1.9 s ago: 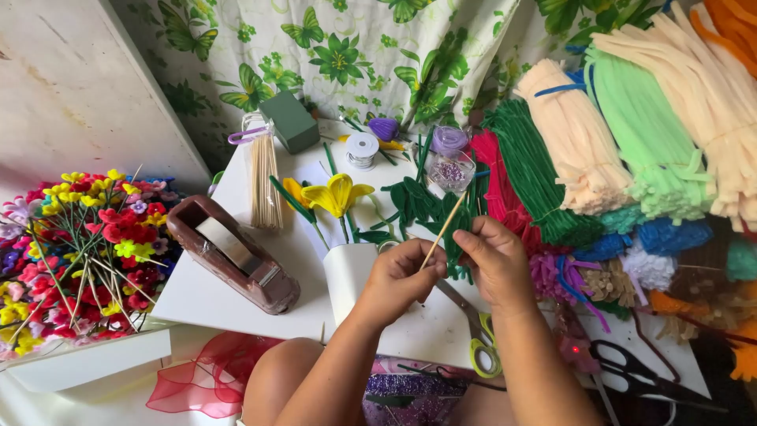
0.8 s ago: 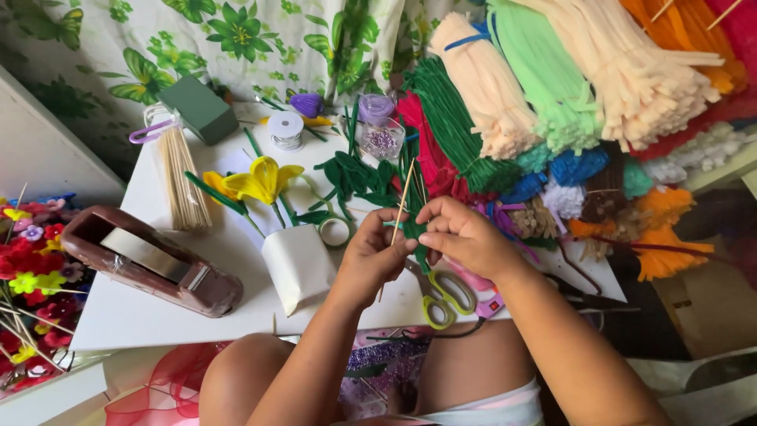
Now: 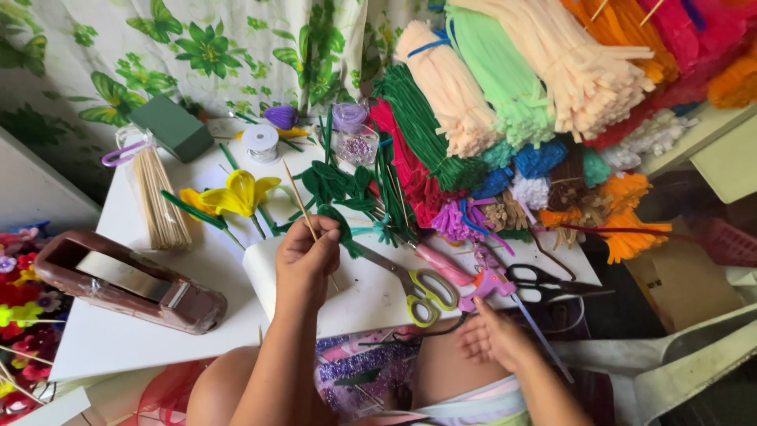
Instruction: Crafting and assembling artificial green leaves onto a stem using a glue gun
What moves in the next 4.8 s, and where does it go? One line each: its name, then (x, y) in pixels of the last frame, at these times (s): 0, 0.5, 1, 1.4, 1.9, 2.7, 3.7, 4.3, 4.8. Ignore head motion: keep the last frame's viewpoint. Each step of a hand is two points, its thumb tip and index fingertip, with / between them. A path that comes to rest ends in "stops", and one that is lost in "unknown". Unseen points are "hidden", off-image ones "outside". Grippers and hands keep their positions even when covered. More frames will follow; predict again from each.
wooden skewer stem: (310, 225) (308, 224) (307, 223) (307, 222) (300, 222) (297, 224) (349, 236) (393, 238) (406, 282)
green pipe-cleaner leaf: (337, 225) (335, 227) (340, 226) (339, 230) (329, 223) (329, 224) (376, 251) (367, 245) (341, 225)
pink hot glue gun: (488, 280) (502, 297) (527, 316) (426, 297) (408, 279) (412, 281) (475, 301) (450, 292) (450, 292)
left hand: (334, 233)/(333, 228) (329, 231)/(327, 229) (331, 225)/(338, 219) (330, 226)/(336, 218) (319, 223)/(324, 215) (316, 222)/(321, 214) (368, 244)/(372, 240) (361, 245)/(363, 233) (336, 231)/(333, 216)
right hand: (478, 297)/(456, 336) (490, 312)/(471, 326) (502, 336)/(490, 324) (442, 310)/(422, 285) (425, 298)/(430, 262) (423, 300)/(429, 269) (442, 245)/(436, 241) (466, 255)/(416, 232) (423, 295)/(410, 294)

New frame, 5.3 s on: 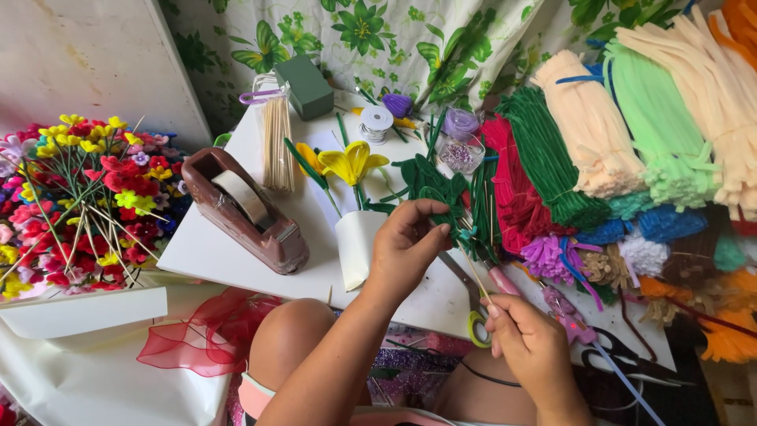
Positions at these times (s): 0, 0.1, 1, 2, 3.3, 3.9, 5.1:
wooden skewer stem: (485, 293) (485, 293) (483, 293) (486, 286) (483, 268) (473, 258) (487, 282)
green pipe-cleaner leaf: (446, 220) (446, 219) (436, 207) (450, 197) (517, 229) (502, 225) (525, 256)
left hand: (447, 228)/(444, 211) (447, 227)/(445, 211) (443, 223)/(439, 211) (461, 239)/(455, 238) (483, 259)/(477, 270) (475, 255)/(468, 265) (491, 279)/(483, 287)
right hand: (496, 310)/(482, 303) (493, 311)/(480, 307) (492, 307)/(479, 303) (494, 301)/(487, 293) (515, 242)/(514, 239) (484, 251)/(481, 240) (554, 238)/(550, 245)

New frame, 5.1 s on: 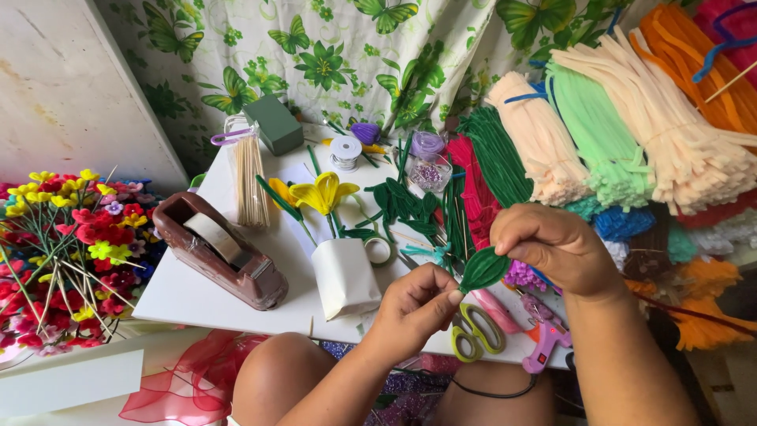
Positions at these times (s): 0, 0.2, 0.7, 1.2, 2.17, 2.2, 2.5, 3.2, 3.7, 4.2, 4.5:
wooden skewer stem: (455, 296) (455, 296) hidden hidden (397, 304) (396, 304) (365, 292) (383, 299) (394, 269) (393, 308) (395, 305)
green pipe-cleaner leaf: (485, 267) (482, 268) (424, 220) (421, 217) (403, 208) (395, 205) (366, 189) (404, 200) (406, 210) (415, 215) (416, 213)
green pipe-cleaner leaf: hidden hidden hidden hidden hidden hidden hidden (412, 246) (417, 254) (424, 256) (425, 256)
pink hot glue gun: (545, 331) (545, 331) (545, 331) (545, 331) (545, 331) (545, 331) (545, 331) (545, 331) (549, 332) (546, 339) (572, 361)
left hand: (458, 293)/(453, 301) (460, 293)/(452, 303) (413, 259)/(412, 267) (414, 255)/(410, 259) (407, 252)/(411, 264) (402, 249)/(408, 263) (368, 234)/(382, 238) (419, 259)/(395, 272) (422, 265)/(404, 276) (428, 268)/(401, 281) (430, 268)/(402, 280)
right hand: (506, 248)/(504, 254) (504, 244)/(497, 253) (414, 293)/(405, 266) (409, 290)/(410, 312) (400, 286)/(396, 294) (399, 287)/(391, 290) (424, 220)/(433, 223) (430, 285)/(433, 290) (543, 356)/(559, 380) (540, 354)/(536, 371) (558, 383)/(557, 358)

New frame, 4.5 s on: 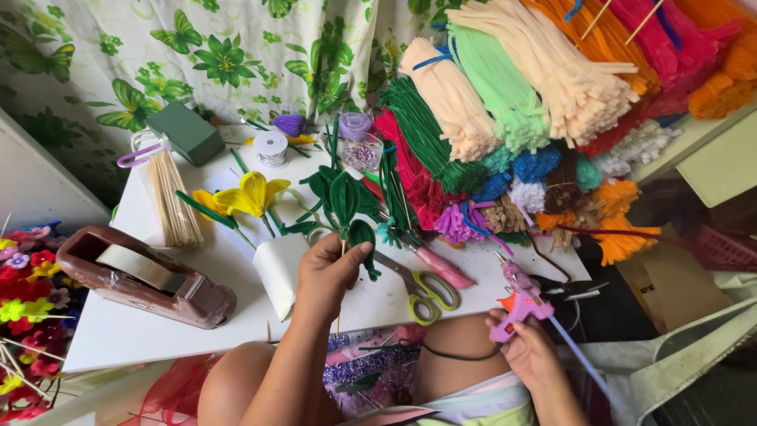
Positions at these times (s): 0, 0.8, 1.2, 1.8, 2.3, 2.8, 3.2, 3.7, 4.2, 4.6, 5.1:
wooden skewer stem: (341, 290) (340, 246) (340, 247) (350, 250) (377, 265) (372, 250) (372, 251) (376, 250) (384, 249) (386, 251) hidden
green pipe-cleaner leaf: (343, 196) (343, 200) (343, 199) (359, 202) (398, 219) (392, 201) (392, 199) (397, 199) (407, 203) stops
green pipe-cleaner leaf: (361, 237) (352, 234) (352, 233) (364, 240) (393, 252) (426, 217) (414, 220) (416, 220) (421, 228) (423, 225) (427, 230)
pink hot glue gun: (522, 301) (383, 319) (374, 322) (508, 287) (464, 288) stops
left hand: (367, 247)/(343, 264) (359, 238)/(347, 255) (358, 238)/(346, 256) (363, 245)/(353, 264) (393, 263)/(389, 275) (370, 256)/(377, 251) (372, 253)/(374, 254) (376, 252)/(376, 253) (380, 251)/(379, 254) (388, 255)/(388, 257) (390, 252)/(386, 253)
right hand: (514, 324)/(511, 302) (414, 322)/(412, 292) (416, 325)/(414, 297) (508, 291)/(491, 299) (422, 254)/(415, 243) (436, 220)/(435, 219) (423, 225)/(422, 225) (413, 232)/(418, 220) (395, 242)/(405, 217) (396, 241)/(406, 215) (397, 244)/(439, 193)

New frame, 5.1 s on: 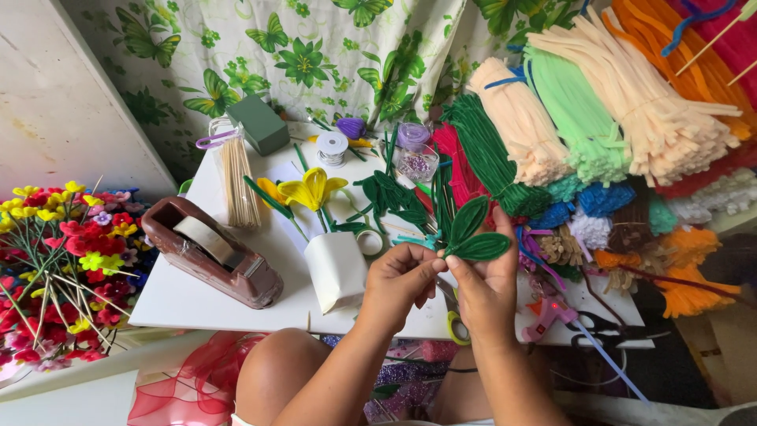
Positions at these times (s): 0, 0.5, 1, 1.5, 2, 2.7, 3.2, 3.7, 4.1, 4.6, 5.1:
wooden skewer stem: hidden hidden hidden hidden hidden hidden hidden hidden (363, 281) (351, 276) (371, 298)
green pipe-cleaner leaf: (468, 219) (472, 223) (466, 221) (459, 218) (442, 208) (443, 207) (440, 205) (444, 208) (372, 176) (349, 168) (385, 183)
green pipe-cleaner leaf: (483, 246) (486, 250) (485, 249) (477, 246) (461, 233) (462, 227) (459, 229) (462, 234) (402, 197) (380, 187) (403, 196)
left hand: (441, 262)/(437, 263) (442, 263)/(438, 267) (441, 265)/(439, 267) (434, 259)/(434, 264) (424, 252)/(421, 259) (425, 251)/(425, 256) (421, 249)/(420, 256) (422, 251)/(417, 261) (367, 225)/(369, 223) (362, 232)/(366, 229) (393, 234)/(394, 239)
right hand: (451, 255)/(500, 211) (468, 259)/(503, 215) (466, 251)/(499, 210) (498, 247)/(490, 241) (727, 332)/(718, 345) (448, 244)/(452, 240) (549, 253)/(542, 255) (465, 276)/(459, 266) (453, 226)/(444, 222) (414, 214)/(414, 211) (435, 256)/(429, 243)

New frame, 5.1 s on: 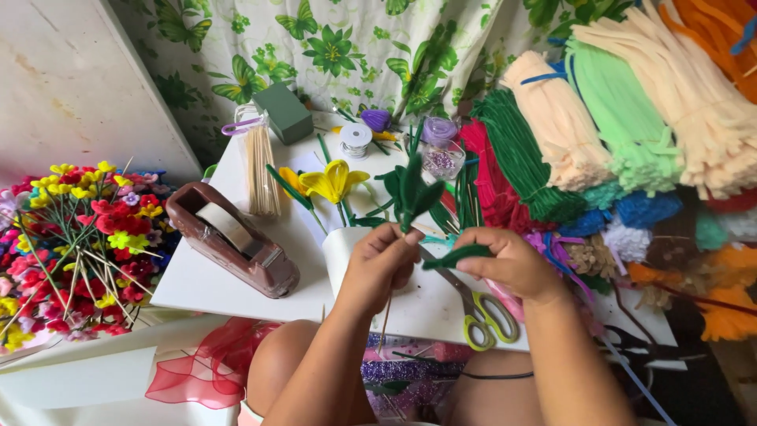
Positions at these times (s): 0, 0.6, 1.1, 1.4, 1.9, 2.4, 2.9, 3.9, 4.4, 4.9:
wooden skewer stem: (389, 302) (403, 302) (406, 299) (410, 301) (417, 301) (410, 302) (410, 304) (402, 305) stops
green pipe-cleaner leaf: (410, 183) (416, 194) (418, 200) (413, 202) (411, 194) (401, 193) (408, 195) (400, 191) stops
green pipe-cleaner leaf: (428, 198) (429, 199) (429, 201) (425, 205) (425, 201) (414, 199) (420, 199) (409, 198) stops
green pipe-cleaner leaf: (462, 256) (439, 240) (439, 239) (444, 240) (448, 255) (434, 248) (432, 245) (423, 240) stops
pink hot glue gun: (584, 317) (584, 317) (584, 317) (584, 317) (584, 317) (584, 317) (620, 361) (400, 355) (407, 347) (471, 344)
left hand: (415, 237)/(416, 242) (431, 249)/(419, 254) (436, 248)/(431, 253) (437, 251)/(432, 252) (439, 256)/(435, 252) (426, 251)/(415, 255) (424, 245)/(412, 255) (415, 235)/(413, 245) stops
right hand: (458, 262)/(452, 248) (428, 287)/(435, 268) (454, 277)/(453, 263) (454, 279)/(445, 285) (453, 292)/(460, 301) (567, 356)/(558, 391) (575, 376)/(565, 368) (478, 339)/(489, 309) (480, 333)/(490, 307) (504, 339)/(503, 314)

